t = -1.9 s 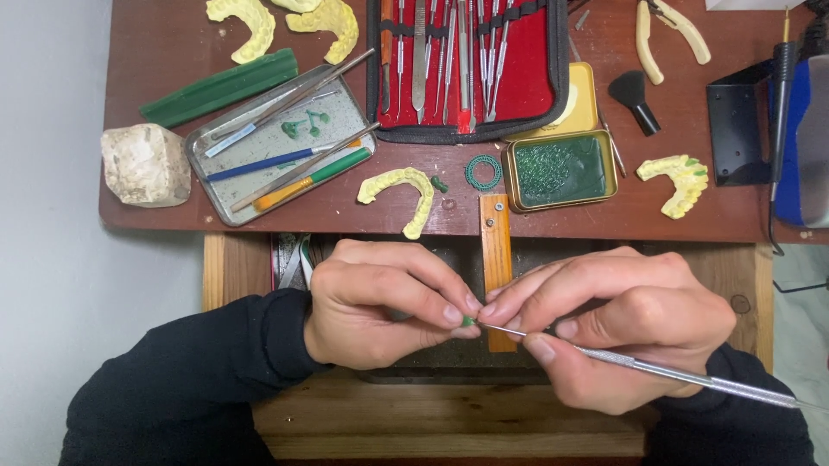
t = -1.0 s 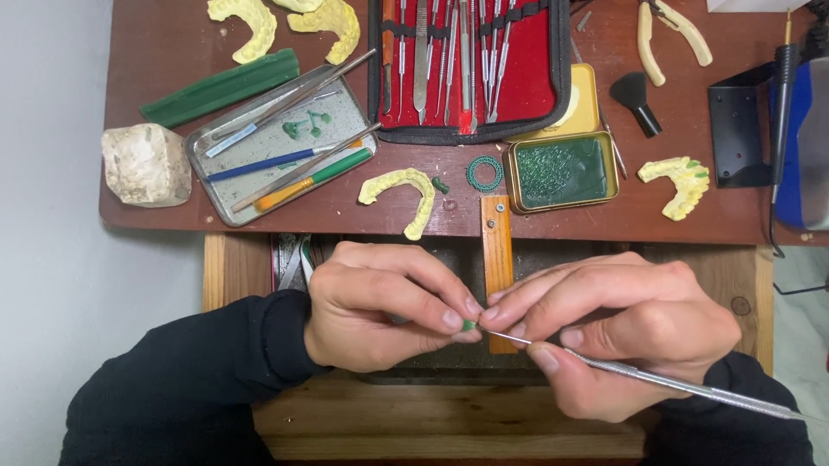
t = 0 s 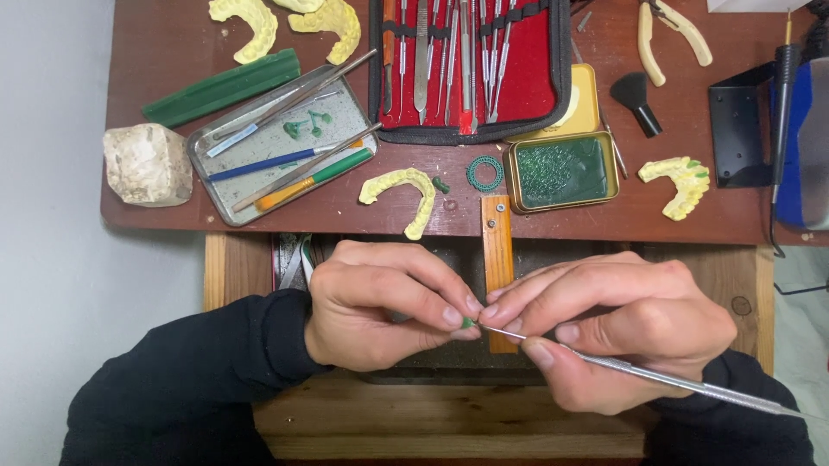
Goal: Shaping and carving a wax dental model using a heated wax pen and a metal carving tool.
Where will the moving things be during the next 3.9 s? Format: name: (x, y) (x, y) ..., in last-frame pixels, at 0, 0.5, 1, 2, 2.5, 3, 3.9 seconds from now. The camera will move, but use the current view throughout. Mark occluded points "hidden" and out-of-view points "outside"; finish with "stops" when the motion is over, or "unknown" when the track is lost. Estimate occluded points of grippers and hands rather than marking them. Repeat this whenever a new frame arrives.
silver metal carving tool: (649, 374) (648, 371) (648, 369) (647, 353) (644, 354) (643, 355) (643, 366)

